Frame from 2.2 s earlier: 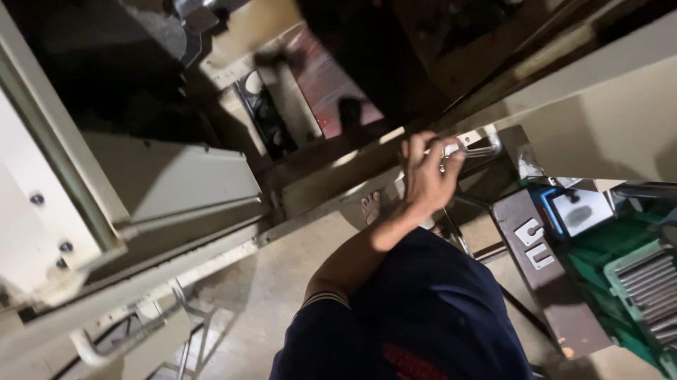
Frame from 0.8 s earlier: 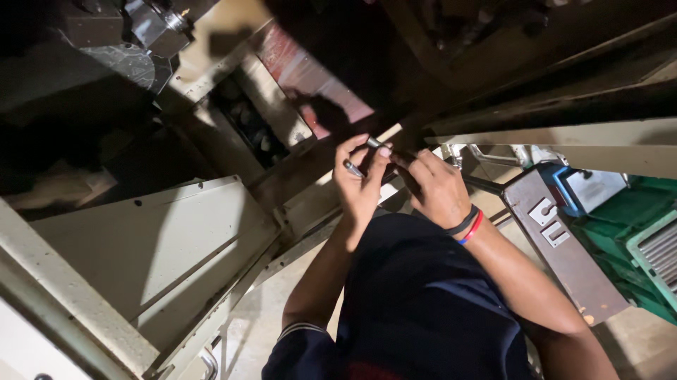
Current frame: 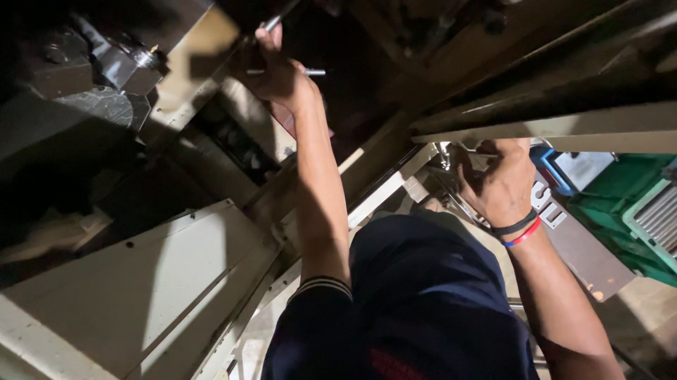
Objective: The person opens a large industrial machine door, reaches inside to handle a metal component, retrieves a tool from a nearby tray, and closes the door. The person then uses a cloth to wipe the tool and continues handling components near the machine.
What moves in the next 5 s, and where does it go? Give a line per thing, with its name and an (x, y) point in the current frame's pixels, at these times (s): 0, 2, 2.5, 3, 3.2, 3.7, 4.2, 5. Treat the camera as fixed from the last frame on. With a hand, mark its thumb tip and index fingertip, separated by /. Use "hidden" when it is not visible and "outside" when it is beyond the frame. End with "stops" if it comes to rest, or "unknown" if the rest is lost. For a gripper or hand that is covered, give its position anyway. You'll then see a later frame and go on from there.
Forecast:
shiny machined steel rod: (288, 72) hidden hidden (360, 96) (336, 213) (171, 314) outside (176, 234)
cream sliding machine door with white handle: (233, 338) (233, 338) (233, 338) (233, 338) (233, 338) outside outside (15, 293)
cream sliding machine door with chrome handle: (571, 125) (571, 125) (571, 125) (507, 99) (522, 64) (415, 118) (369, 133) (342, 116)
right hand: (463, 159)/(487, 145) (451, 145)/(483, 134) (467, 146)/(499, 139) (459, 114)/(490, 92) (444, 117)/(476, 97) (335, 214)/(335, 180) (284, 265)/(265, 228) (259, 222)/(252, 177)

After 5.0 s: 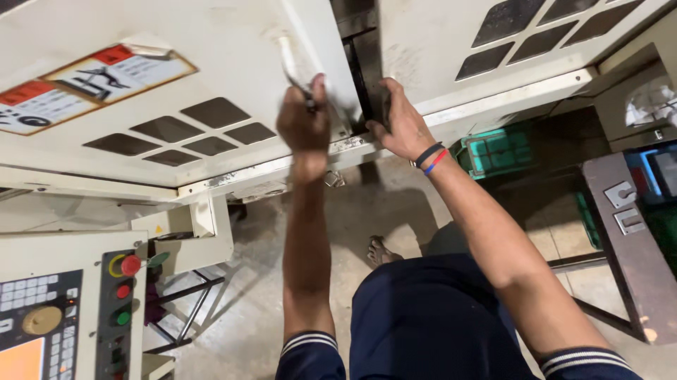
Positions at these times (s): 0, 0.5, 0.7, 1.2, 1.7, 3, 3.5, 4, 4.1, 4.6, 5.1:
shiny machined steel rod: (310, 103) (350, 99) hidden hidden hidden (402, 240) (398, 287) (420, 250) (428, 234) (542, 247) (544, 267)
cream sliding machine door with white handle: (180, 100) (203, 87) (205, 82) (263, 100) stops
cream sliding machine door with chrome handle: (513, 42) (513, 34) (508, 37) outside stops
white checked cloth: (651, 106) (651, 106) (651, 106) (651, 106) (651, 106) (651, 106) outside outside outside outside outside
left hand: (320, 81)/(316, 100) (367, 79)/(353, 83) (382, 93)/(361, 76) (335, 167)/(317, 149) (134, 312)/(144, 302) (398, 237)/(406, 234) (402, 284)/(395, 279) (422, 251)/(416, 243) (433, 238)/(428, 229) (547, 256)/(551, 241) (543, 281)/(548, 260)
right hand: (372, 128)/(387, 82) (380, 130)/(387, 89) (383, 128)/(383, 92) (387, 129)/(402, 90) (399, 124)/(407, 115) (487, 278)/(490, 263) outside outside outside outside (597, 283)/(590, 302)

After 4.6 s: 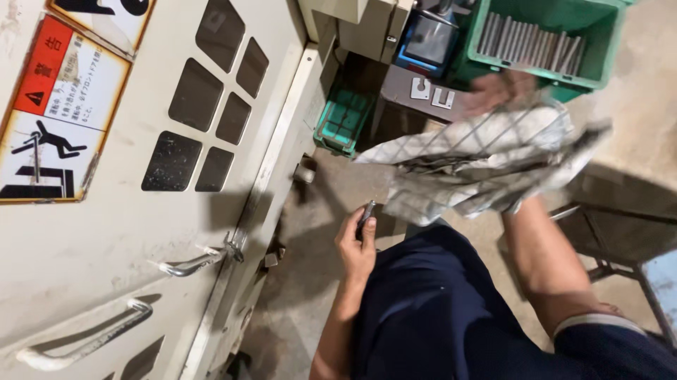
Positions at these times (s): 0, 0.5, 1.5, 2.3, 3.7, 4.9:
shiny machined steel rod: (365, 217) (380, 226) (410, 243) (397, 239) (332, 208) (404, 176)
white checked cloth: (487, 158) (440, 234) (469, 233) (444, 221) outside (403, 16)
left hand: (373, 219)/(365, 208) (395, 228)/(385, 210) (420, 236)/(419, 225) (390, 249)/(397, 247) (342, 204)/(337, 201) (411, 178)/(411, 176)
right hand: (480, 126)/(465, 126) (402, 204)/(417, 213) (422, 210)/(445, 188) (413, 216)/(416, 207) (353, 14)/outside (445, 168)/(445, 149)

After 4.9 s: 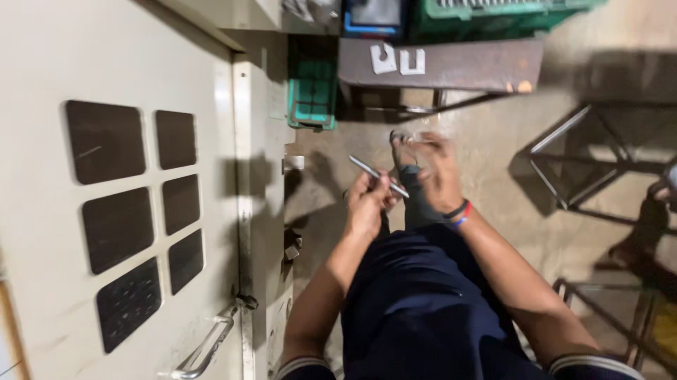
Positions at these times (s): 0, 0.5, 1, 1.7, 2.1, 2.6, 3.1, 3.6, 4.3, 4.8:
shiny machined steel rod: (379, 176) hidden hidden outside outside outside outside (384, 70) (377, 176) (391, 169)
flat metal gauge with rectangular slot: (413, 61) (413, 61) (413, 61) (413, 61) (413, 61) (413, 61) (413, 61) (413, 61) (413, 61) (425, 114)
left hand: (386, 178)/(386, 174) (391, 22)/(384, 19) (386, 14)/(381, 17) outside outside outside outside outside (387, 183)/(380, 179) (395, 173)/(390, 164)
right hand: (419, 172)/(415, 145) (515, 299)/(508, 294) (483, 265)/(482, 263) (478, 274)/(476, 275) (476, 264)/(474, 263) (477, 263)/(474, 264) (478, 261)/(475, 261) (478, 259)/(475, 260) (466, 132)/(470, 114) (429, 119)/(431, 109)

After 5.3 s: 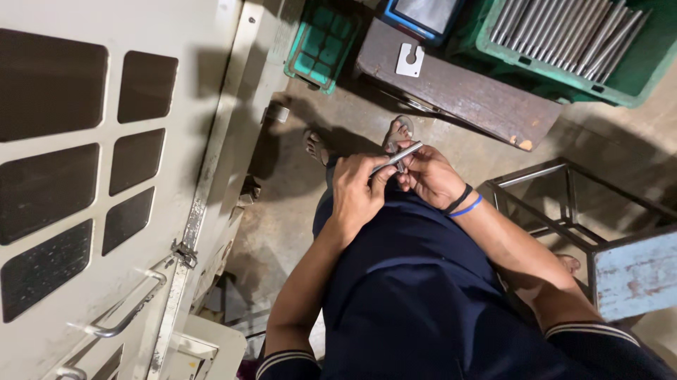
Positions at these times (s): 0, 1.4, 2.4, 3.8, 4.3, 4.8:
shiny machined steel rod: (396, 158) (357, 167) (354, 144) (348, 154) (434, 110) hidden
flat metal gauge with rectangular slot: (400, 160) (433, 116) (441, 64) stops
flat metal gauge with keyhole slot: (409, 60) (409, 60) (390, 104) (412, 53) (404, 41) (404, 41)
left hand: (391, 166)/(387, 160) (372, 162)/(356, 171) (351, 155)/(346, 147) (358, 150)/(349, 160) (414, 142)/(418, 117) (349, 149)/(336, 126)
right hand: (405, 157)/(396, 151) (434, 116)/(434, 111) (399, 103)/(397, 105) (416, 62)/(415, 48) (427, 119)/(438, 85) unknown

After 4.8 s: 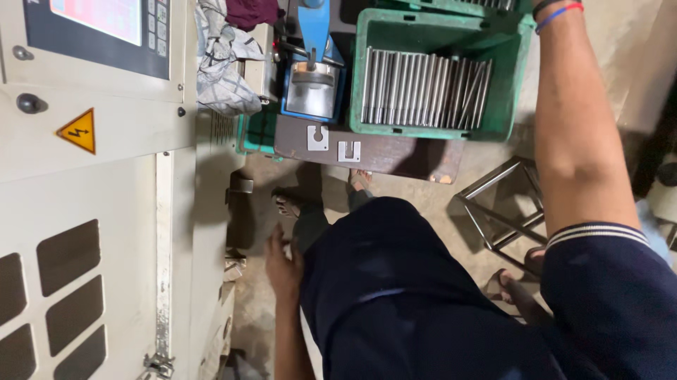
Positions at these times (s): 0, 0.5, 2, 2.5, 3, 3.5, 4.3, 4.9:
left hand: (294, 241)/(277, 224) (299, 303)/(285, 300) (291, 379)/(281, 376) outside outside outside outside outside

